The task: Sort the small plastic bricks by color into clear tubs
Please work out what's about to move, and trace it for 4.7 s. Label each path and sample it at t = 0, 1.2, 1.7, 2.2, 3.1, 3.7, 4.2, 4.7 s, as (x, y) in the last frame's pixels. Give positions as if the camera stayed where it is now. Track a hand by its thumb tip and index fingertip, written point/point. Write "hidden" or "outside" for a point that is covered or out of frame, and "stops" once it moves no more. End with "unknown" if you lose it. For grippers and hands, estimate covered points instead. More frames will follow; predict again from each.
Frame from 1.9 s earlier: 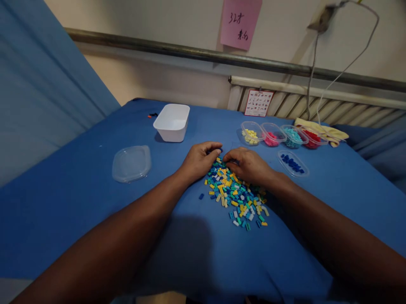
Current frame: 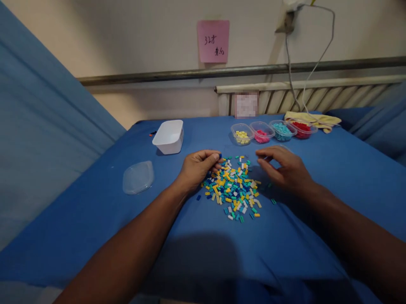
left hand: (222, 155)/(220, 156) (203, 157)/(204, 160) (216, 174)/(222, 169) (204, 164)/(209, 163) (205, 175)/(210, 176) (198, 178)/(202, 178) (203, 178)/(211, 178) (194, 175)/(198, 174)
right hand: (260, 162)/(254, 156) (282, 153)/(283, 150) (274, 158)/(269, 154) (240, 196)/(229, 177) (259, 161)/(249, 169) (257, 162)/(250, 171) stops

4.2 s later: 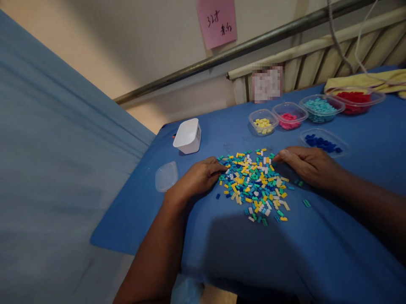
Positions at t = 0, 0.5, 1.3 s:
left hand: (221, 174)/(230, 173) (212, 171)/(216, 169) (230, 154)/(226, 153)
right hand: (280, 155)/(274, 165) (278, 155)/(274, 165) (272, 163)/(266, 161)

